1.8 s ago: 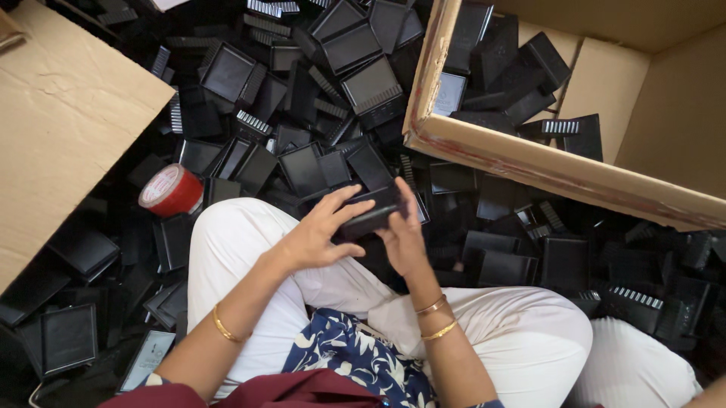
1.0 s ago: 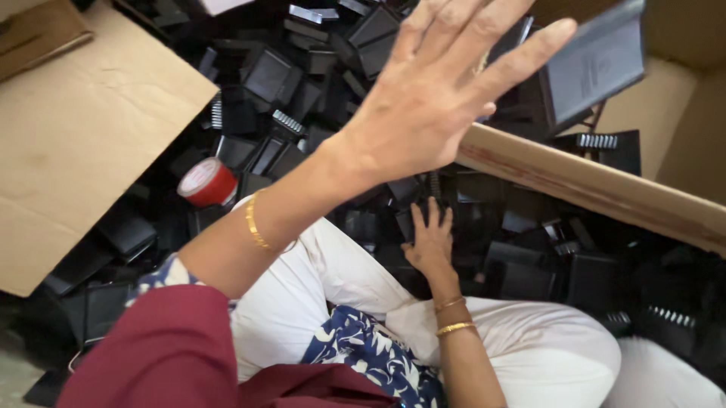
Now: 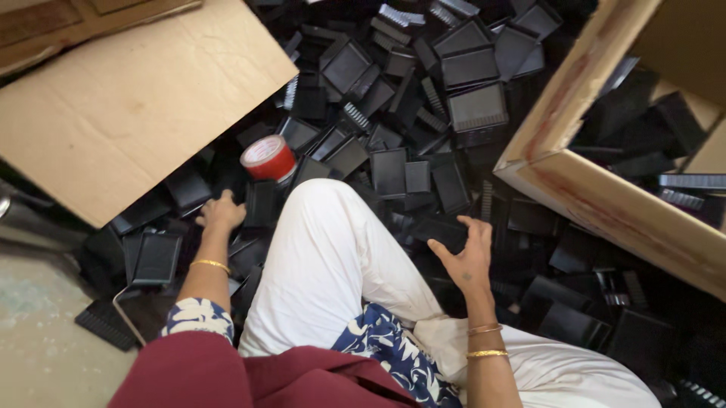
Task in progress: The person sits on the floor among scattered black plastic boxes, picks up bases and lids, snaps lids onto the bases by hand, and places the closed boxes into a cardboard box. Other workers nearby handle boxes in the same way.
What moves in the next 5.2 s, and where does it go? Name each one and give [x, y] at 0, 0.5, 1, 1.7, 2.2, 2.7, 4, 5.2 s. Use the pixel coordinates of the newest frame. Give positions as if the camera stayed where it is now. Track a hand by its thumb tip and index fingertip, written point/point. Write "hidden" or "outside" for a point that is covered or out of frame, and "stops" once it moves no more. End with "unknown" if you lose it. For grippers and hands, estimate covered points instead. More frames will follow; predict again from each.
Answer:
black plastic box base: [440, 231] [451, 234] [432, 236] [428, 239] [427, 239] [435, 225] [589, 134] [589, 134]
black plastic box lid: [225, 185] [213, 170] [420, 228] [412, 233] [413, 236] [434, 221] hidden hidden
black plastic box base: hidden hidden hidden hidden hidden hidden [468, 239] [484, 217]
left hand: [251, 202]/[233, 190] [236, 179]/[224, 179] [405, 246]/[443, 199] [405, 261]/[449, 195] [401, 261]/[446, 194] [406, 231]/[417, 205] [225, 216]/[197, 202] [376, 129]/[375, 98]
right hand: [433, 243]/[462, 218] [431, 243]/[469, 211] [412, 262]/[450, 211] [406, 257]/[438, 225] [404, 258]/[439, 231] [446, 239]/[456, 219] [422, 260]/[438, 232] [480, 226]/[479, 217]

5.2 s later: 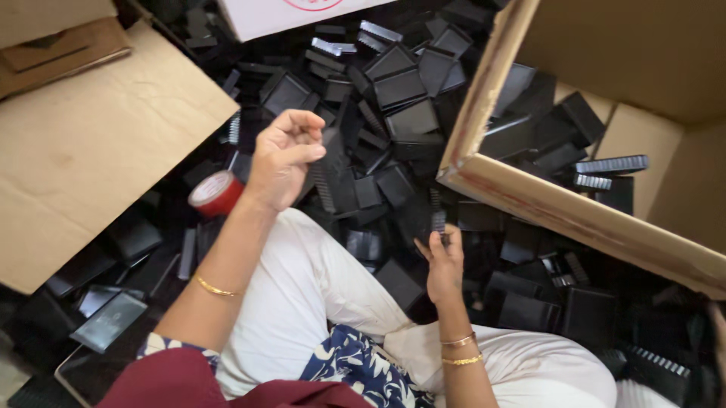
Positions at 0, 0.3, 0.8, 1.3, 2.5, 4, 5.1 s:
black plastic box base: [439, 223] [439, 225] [346, 284] [356, 280] [383, 242] [532, 62] [621, 147]
black plastic box half: [331, 172] [367, 177] [382, 219] [382, 219] hidden hidden hidden
black plastic box lid: hidden hidden hidden [182, 233] [378, 226] hidden hidden
left hand: [318, 155]/[313, 126] [363, 167]/[365, 133] [186, 218]/[172, 210] [216, 256]/[202, 245] [381, 266]/[384, 225] [445, 125]/[454, 57] [199, 277]/[169, 233]
right hand: [435, 232]/[434, 224] [473, 237]/[467, 219] [360, 266]/[356, 254] [341, 293]/[357, 246] [386, 263]/[404, 222] [364, 261]/[381, 238] [400, 251]/[415, 238]

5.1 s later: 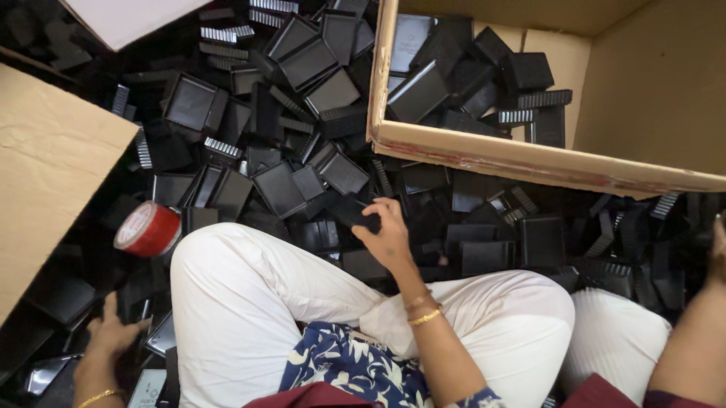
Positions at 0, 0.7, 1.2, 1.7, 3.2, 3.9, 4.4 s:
black plastic box base: [357, 213] [430, 193] [443, 203] [440, 208] [437, 209] [432, 206] [428, 197]
black plastic box half: [134, 299] [175, 193] hidden hidden hidden hidden hidden
black plastic box lid: hidden hidden hidden hidden hidden [352, 185] [359, 229]
left hand: [160, 314]/[111, 280] [204, 209]/[164, 183] [367, 201]/[367, 192] [357, 212]/[350, 207] [365, 180]/[337, 160] [349, 194]/[350, 173] [330, 212]/[339, 199]
right hand: [357, 229]/[368, 213] [432, 211]/[462, 181] [458, 215]/[493, 187] [458, 218]/[492, 191] [452, 218]/[485, 192] [447, 213]/[481, 188] [446, 207]/[476, 182]

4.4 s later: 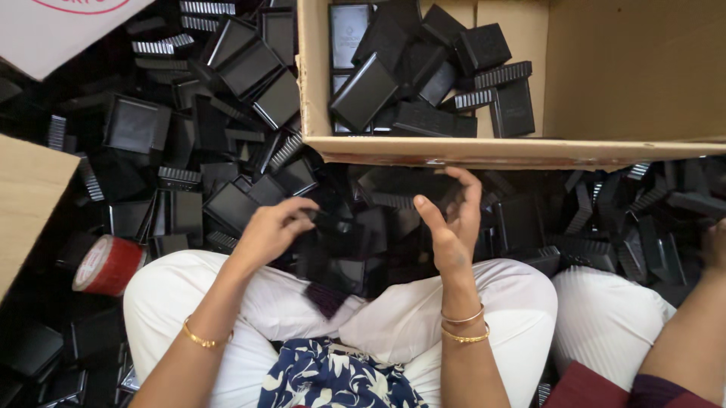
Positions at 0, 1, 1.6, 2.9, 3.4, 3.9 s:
black plastic box base: [406, 188] [364, 220] [346, 219] hidden [540, 141] [540, 141]
black plastic box lid: [336, 232] [340, 224] [344, 214] hidden hidden hidden
black plastic box half: hidden hidden hidden [289, 183] [332, 210] [328, 206]
left hand: [304, 219]/[311, 204] [341, 253]/[336, 217] [333, 235]/[324, 209] [278, 197]/[271, 187] [333, 234]/[325, 201] [328, 230]/[325, 195]
right hand: [416, 201]/[445, 170] [358, 250]/[365, 188] [364, 230]/[365, 197] [324, 259]/[329, 235] [343, 211]/[347, 183] [337, 220]/[348, 178]

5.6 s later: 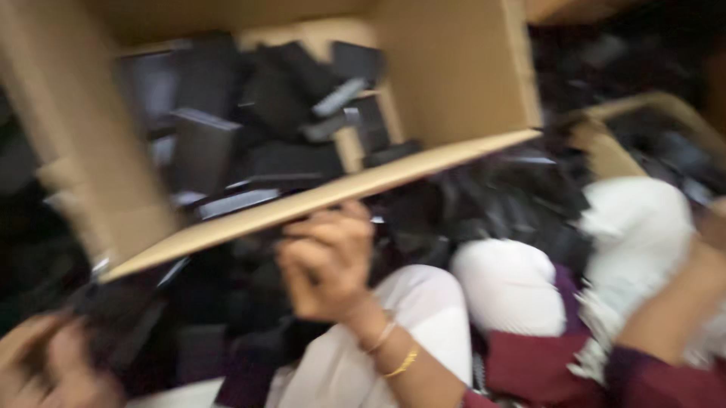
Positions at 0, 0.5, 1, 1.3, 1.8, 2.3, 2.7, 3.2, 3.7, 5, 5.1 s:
black plastic box half: [108, 323] [162, 311] [204, 301] [225, 296] [257, 307] [215, 287] hidden hidden hidden hidden hidden
black plastic box base: hidden hidden hidden hidden hidden hidden [277, 273] [298, 249] [304, 243] [292, 247] [289, 250]
right hand: [283, 251]/[290, 254] [227, 261]/[207, 225] [234, 299]/[239, 262] [259, 283]/[268, 245] [260, 277]/[255, 263] [258, 270]/[254, 255] [279, 236]/[269, 243] [305, 222]/[302, 224] [310, 219]/[310, 214] [280, 232]/[295, 206] [275, 236]/[290, 208]

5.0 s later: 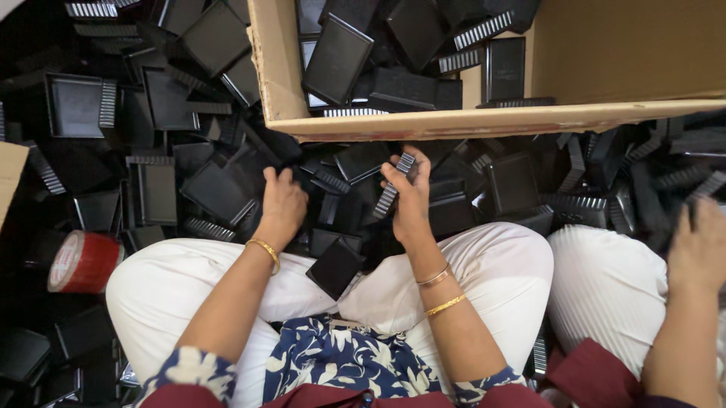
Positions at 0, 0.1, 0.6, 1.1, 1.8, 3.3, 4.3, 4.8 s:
large open cardboard box: [493, 62] [493, 62] [493, 62] [493, 62] [493, 62] outside [508, 1] [508, 1]
black plastic box base: [392, 186] [389, 188] [344, 215] [336, 211] [333, 208] hidden hidden hidden
black plastic box lid: hidden [289, 172] [325, 209] [321, 210] [327, 204] hidden hidden hidden
black plastic box half: hidden hidden hidden hidden hidden [355, 161] [367, 165] [375, 155]
left hand: [302, 200]/[300, 196] [302, 208]/[303, 198] [339, 218]/[322, 177] [334, 217]/[295, 174] [343, 238]/[312, 177] [304, 182]/[297, 163] [310, 189]/[309, 183] [262, 89]/[274, 66]
right hand: [387, 168]/[405, 147] [381, 170]/[400, 148] [354, 195]/[337, 169] [350, 213]/[332, 175] [366, 200]/[351, 163] [421, 14]/outside [387, 173]/[380, 151] [387, 164]/[389, 122]

